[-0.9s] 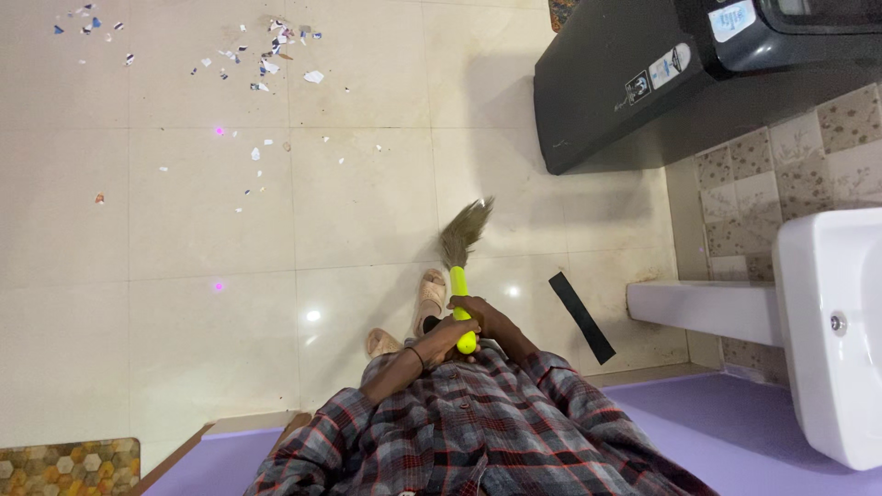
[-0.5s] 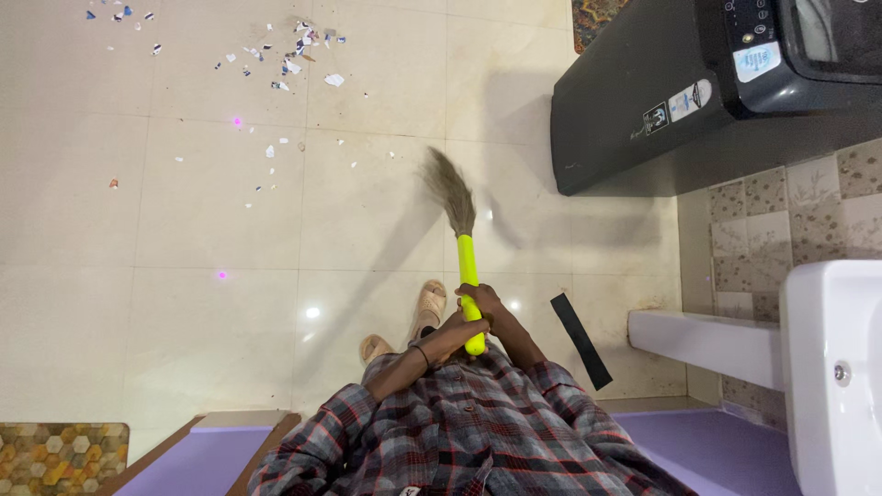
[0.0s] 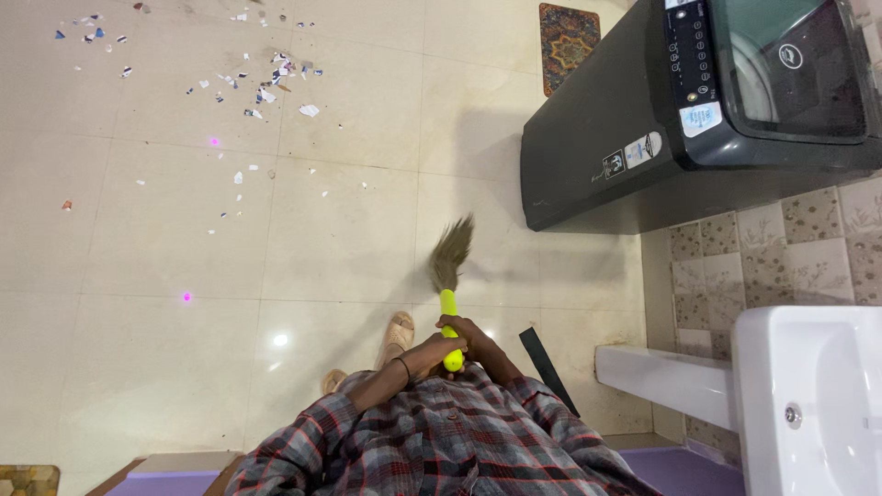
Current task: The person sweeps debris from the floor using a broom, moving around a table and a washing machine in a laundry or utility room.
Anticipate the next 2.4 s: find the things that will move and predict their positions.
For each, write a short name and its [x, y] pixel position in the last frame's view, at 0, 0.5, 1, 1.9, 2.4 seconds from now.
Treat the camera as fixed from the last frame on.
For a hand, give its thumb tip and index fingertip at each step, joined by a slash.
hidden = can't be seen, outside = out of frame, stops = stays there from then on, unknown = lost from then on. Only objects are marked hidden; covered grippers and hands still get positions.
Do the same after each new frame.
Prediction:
grass broom with neon yellow handle: [448, 293] [468, 259] [459, 273] [496, 225] [476, 185]
left hand: [466, 343]/[463, 348] [483, 336]/[482, 337] [482, 312]/[477, 318] [498, 258]/[498, 270] [497, 234]/[495, 243]
right hand: [438, 319]/[438, 326] [456, 300]/[456, 308] [457, 294]/[454, 300] [479, 243]/[477, 252] [467, 219]/[467, 228]

